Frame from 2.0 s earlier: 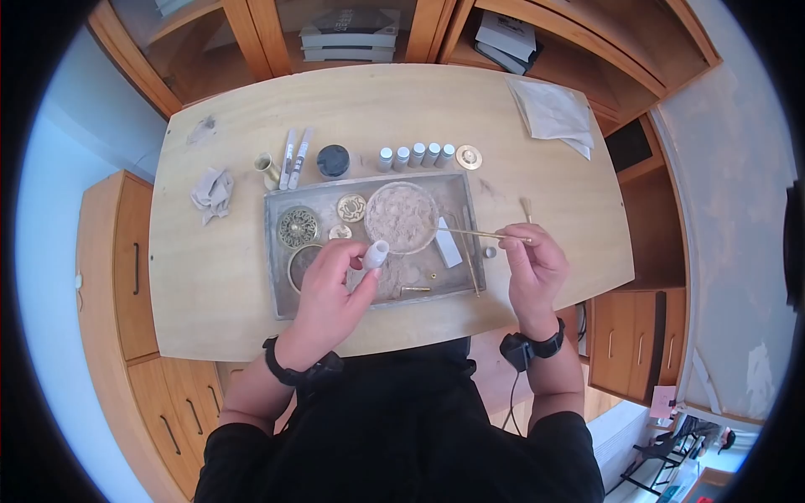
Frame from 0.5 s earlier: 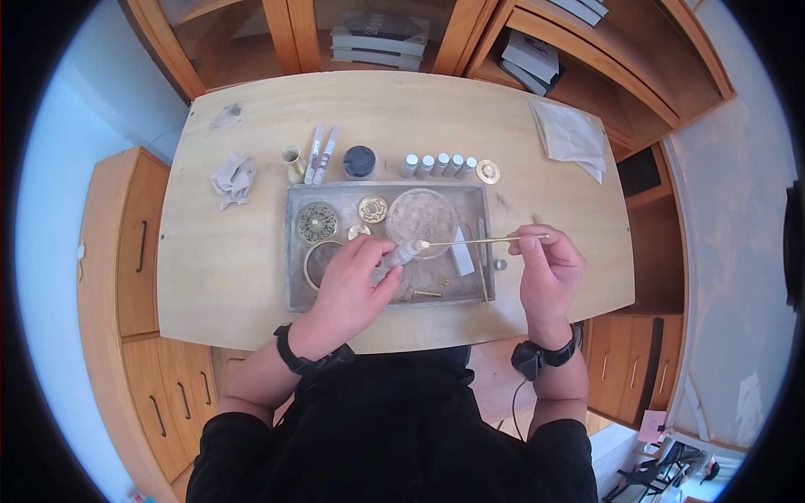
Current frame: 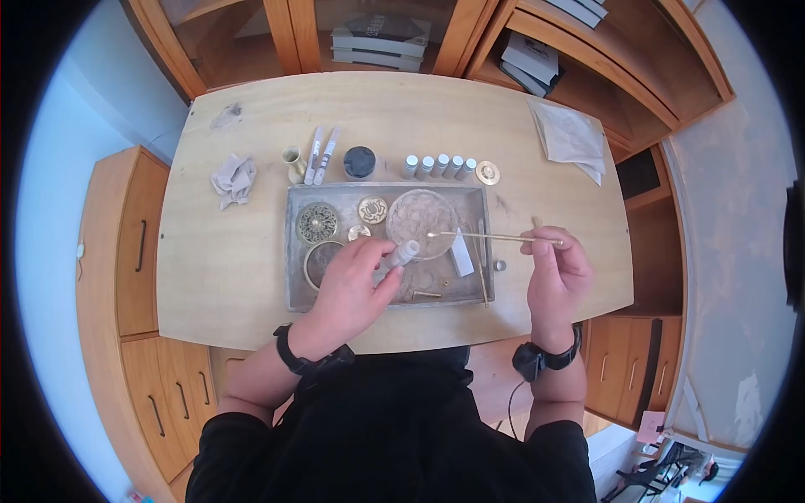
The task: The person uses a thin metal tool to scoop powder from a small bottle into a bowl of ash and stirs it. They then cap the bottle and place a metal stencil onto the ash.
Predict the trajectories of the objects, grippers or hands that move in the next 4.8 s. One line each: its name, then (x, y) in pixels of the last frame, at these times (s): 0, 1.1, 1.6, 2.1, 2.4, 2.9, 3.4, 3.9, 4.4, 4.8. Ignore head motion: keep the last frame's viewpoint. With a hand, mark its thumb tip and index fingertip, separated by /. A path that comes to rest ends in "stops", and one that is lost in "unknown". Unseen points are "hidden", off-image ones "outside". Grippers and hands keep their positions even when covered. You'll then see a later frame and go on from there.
long thin brass spoon: (494, 236) (489, 244) (492, 242) (480, 249) (488, 247) (488, 233) (486, 237) (488, 229) (479, 229) (478, 236)
right hand: (530, 243)/(529, 231) (523, 241)/(520, 235) (534, 235)/(528, 232) (514, 250)/(513, 239) (524, 246)/(521, 234) (521, 225)/(516, 219) (518, 227)/(513, 221) (528, 215)/(520, 214) (516, 211)/(509, 207) (515, 226)/(510, 217)

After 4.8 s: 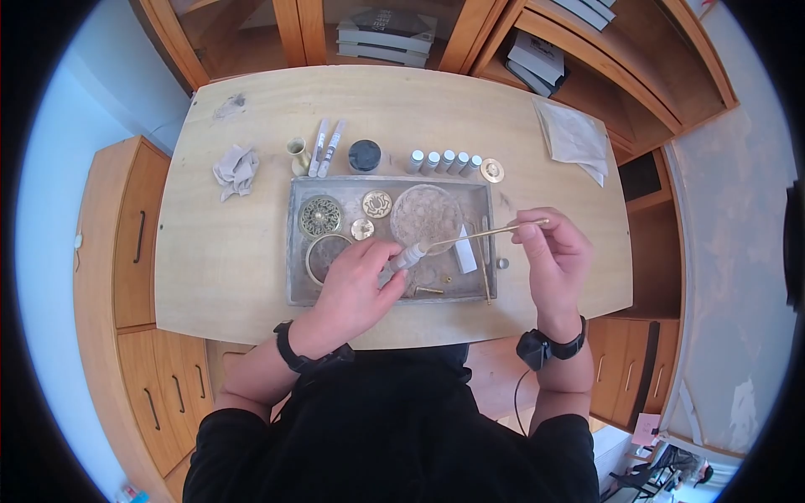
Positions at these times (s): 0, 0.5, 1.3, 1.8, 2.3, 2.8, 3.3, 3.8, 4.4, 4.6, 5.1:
long thin brass spoon: (485, 233) (490, 223) (484, 231) (489, 223) (484, 228) (484, 238) (505, 215) (499, 224) (493, 231) (487, 230) (491, 238)
right hand: (522, 223)/(517, 215) (527, 211)/(521, 206) (517, 218)/(512, 212) (528, 211)/(519, 209) (522, 212)/(514, 209) (520, 229)/(516, 222) (541, 210)/(535, 204) (533, 214)/(527, 210) (535, 213)/(527, 211) (527, 215)/(519, 211) (530, 227)/(525, 220)

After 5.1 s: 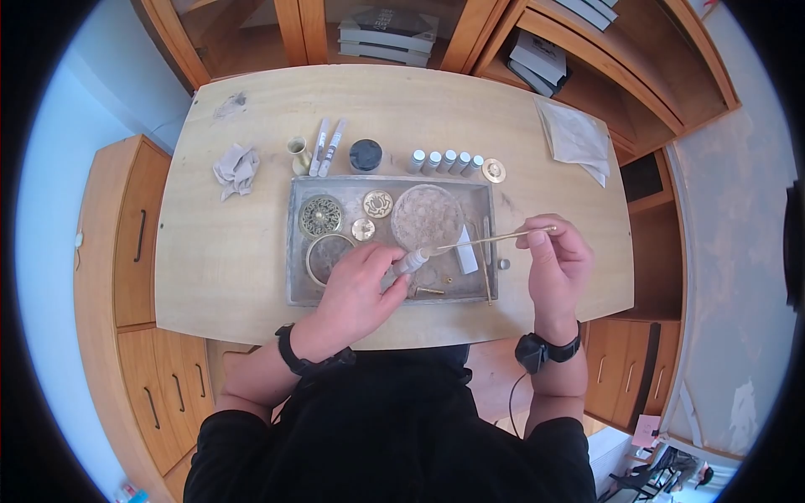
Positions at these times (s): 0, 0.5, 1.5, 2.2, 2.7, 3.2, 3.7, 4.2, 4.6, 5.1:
long thin brass spoon: (492, 239) (489, 220) (490, 232) (491, 235) (491, 240) (485, 212) (483, 222) (488, 234) (490, 238) (498, 221)
right hand: (532, 228)/(526, 221) (530, 215)/(524, 210) (531, 219)/(523, 217) (536, 218)/(528, 221) (529, 231)/(523, 226) (523, 211)/(518, 205) (523, 213)/(516, 211) (532, 220)/(526, 220) (527, 232)/(523, 223) (536, 219)/(531, 212)

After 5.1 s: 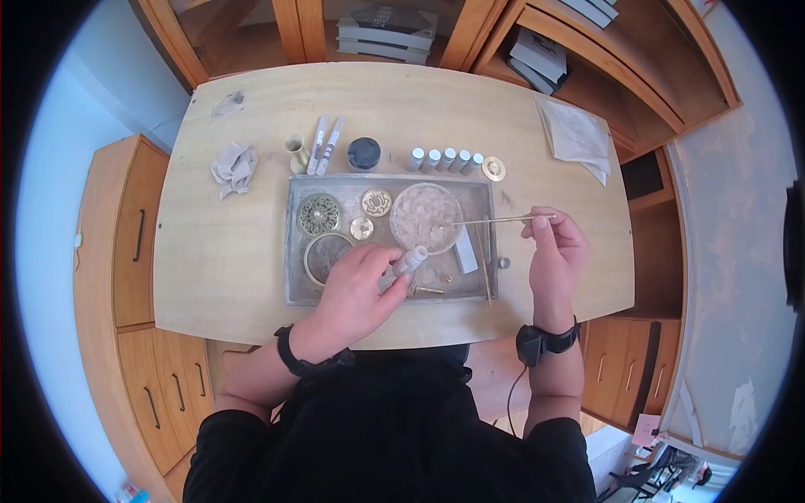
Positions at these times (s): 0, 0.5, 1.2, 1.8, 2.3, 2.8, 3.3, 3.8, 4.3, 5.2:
long thin brass spoon: (498, 220) (492, 228) (496, 233) (493, 242) (499, 219) (505, 222) (502, 224) (495, 238) (492, 245) (485, 229)
right hand: (536, 217)/(531, 210) (529, 222)/(524, 217) (541, 222)/(533, 217) (537, 238)/(532, 228) (535, 220)/(532, 211) (541, 220)/(538, 215) (541, 222)/(536, 216) (539, 230)/(533, 227) (531, 243)/(529, 233) (522, 226)/(516, 219)

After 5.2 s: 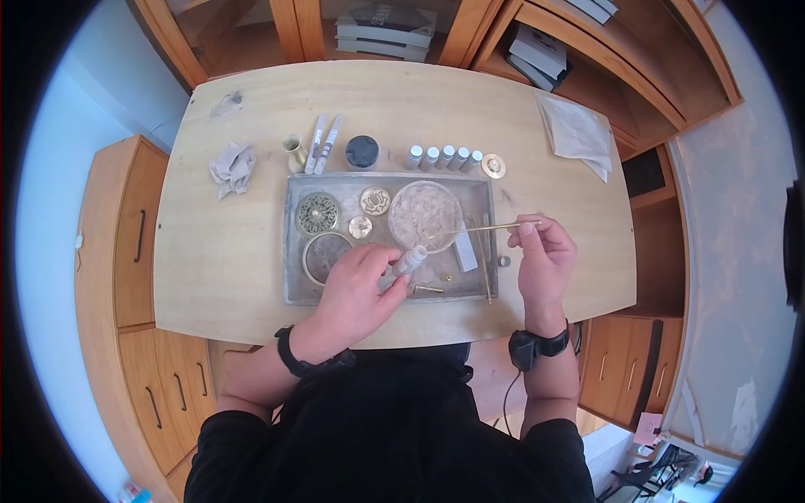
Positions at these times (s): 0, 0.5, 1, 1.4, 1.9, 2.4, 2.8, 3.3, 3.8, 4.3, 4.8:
long thin brass spoon: (484, 228) (479, 234) (477, 227) (481, 225) (493, 236) (491, 245) (483, 217) (481, 231) (489, 231) (487, 242) (484, 217)
right hand: (522, 224)/(516, 217) (515, 227)/(509, 221) (514, 222)/(507, 218) (522, 222)/(516, 217) (537, 229)/(531, 225) (534, 243)/(530, 235) (523, 220)/(518, 213) (516, 227)/(511, 220) (535, 224)/(528, 218) (533, 239)/(528, 231) (523, 222)/(520, 215)

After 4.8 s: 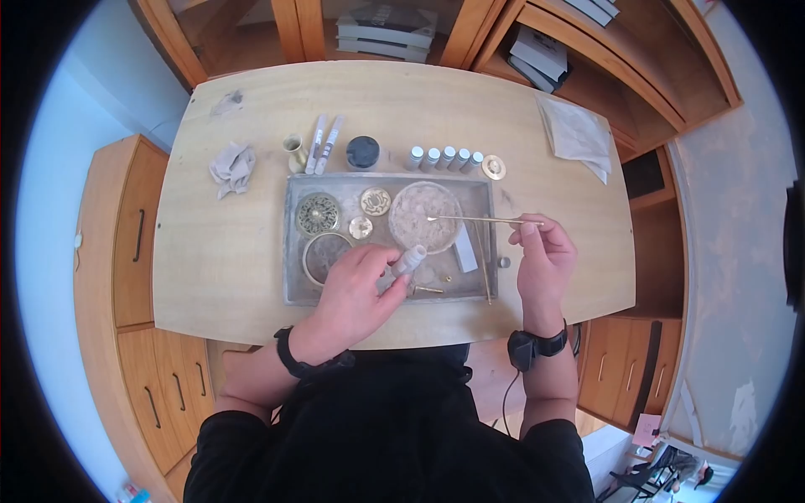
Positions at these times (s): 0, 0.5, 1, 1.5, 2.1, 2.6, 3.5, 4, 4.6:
small clear glass bottle: (409, 260) (408, 261) (408, 261) (408, 261) (415, 260) (408, 258) (398, 240) stops
long thin brass spoon: (485, 219) (482, 226) (488, 229) (493, 240) (499, 245) (490, 203) (485, 210) (489, 212) (493, 220)
left hand: (403, 277)/(397, 260) (402, 279)/(397, 260) (402, 279)/(397, 260) (402, 277)/(397, 260) (405, 275)/(402, 258) (403, 275)/(396, 255) (395, 260)/(386, 239) (395, 257)/(386, 234) (398, 255)/(392, 234)
right hand: (524, 224)/(521, 216) (519, 227)/(516, 220) (527, 229)/(523, 225) (539, 233)/(534, 232) (539, 243)/(536, 234) (531, 206)/(526, 202) (523, 212)/(518, 206) (529, 214)/(525, 209) (544, 215)/(537, 212)

